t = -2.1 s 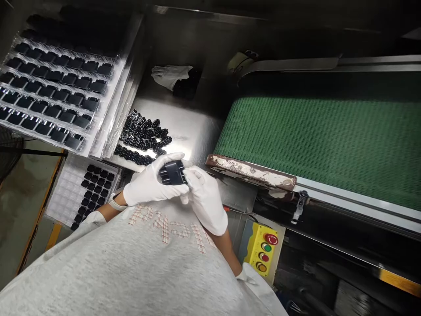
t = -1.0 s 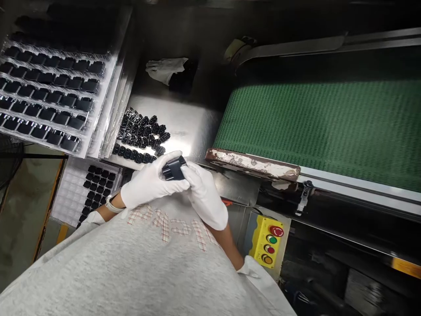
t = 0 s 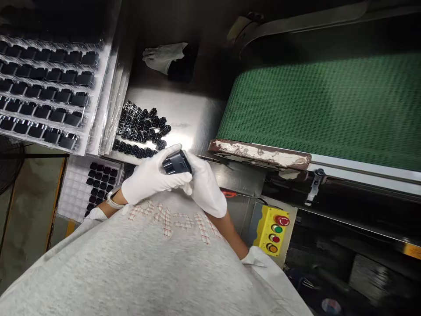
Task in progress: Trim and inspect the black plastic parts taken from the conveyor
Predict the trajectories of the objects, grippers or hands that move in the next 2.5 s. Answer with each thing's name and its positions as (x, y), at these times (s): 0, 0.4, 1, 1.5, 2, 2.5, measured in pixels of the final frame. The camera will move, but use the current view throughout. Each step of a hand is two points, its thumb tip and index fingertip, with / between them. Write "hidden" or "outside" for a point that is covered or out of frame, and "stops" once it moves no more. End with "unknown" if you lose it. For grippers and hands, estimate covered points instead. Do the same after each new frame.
left hand: (193, 176)/(181, 146) (192, 178)/(180, 148) (189, 182)/(180, 148) (190, 184)/(181, 147) (190, 188)/(179, 148) (189, 180)/(182, 148)
right hand: (184, 150)/(180, 176) (178, 156)/(177, 177) (177, 160)/(178, 179) (175, 162)/(178, 177) (180, 172)/(174, 179) (175, 158)/(175, 173)

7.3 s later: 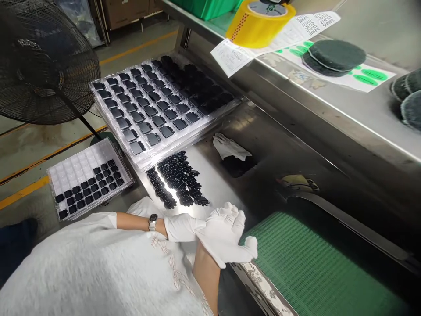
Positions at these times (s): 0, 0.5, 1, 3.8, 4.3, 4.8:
bunch of flat black plastic parts: hidden hidden hidden (205, 187) (201, 194) (161, 116)
left hand: (206, 233)/(224, 217) (200, 206)/(207, 203) (158, 125)/(164, 117) (203, 208)/(209, 179) (202, 209)/(210, 189) (158, 121)/(160, 115)
right hand: (251, 238)/(244, 215) (240, 239)/(234, 219) (226, 240)/(219, 224) (219, 240)/(210, 227) (205, 234)/(195, 223) (193, 225)/(187, 215)

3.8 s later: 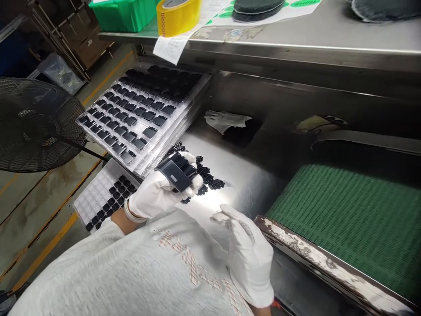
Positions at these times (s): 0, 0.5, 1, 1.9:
bunch of flat black plastic parts: (178, 171) (177, 179) (141, 125) (140, 127)
left hand: (179, 190)/(181, 163) (180, 191)/(185, 171) (140, 130)/(141, 125) (136, 129)/(140, 130)
right hand: (229, 219)/(220, 210) (213, 218)/(204, 211) (204, 214)/(199, 206) (216, 205)/(206, 197)

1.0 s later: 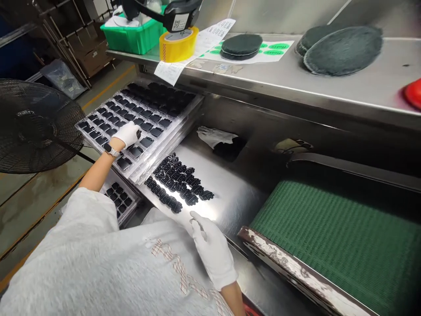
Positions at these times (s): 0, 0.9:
right hand: (193, 222)/(189, 215) (204, 214)/(195, 206)

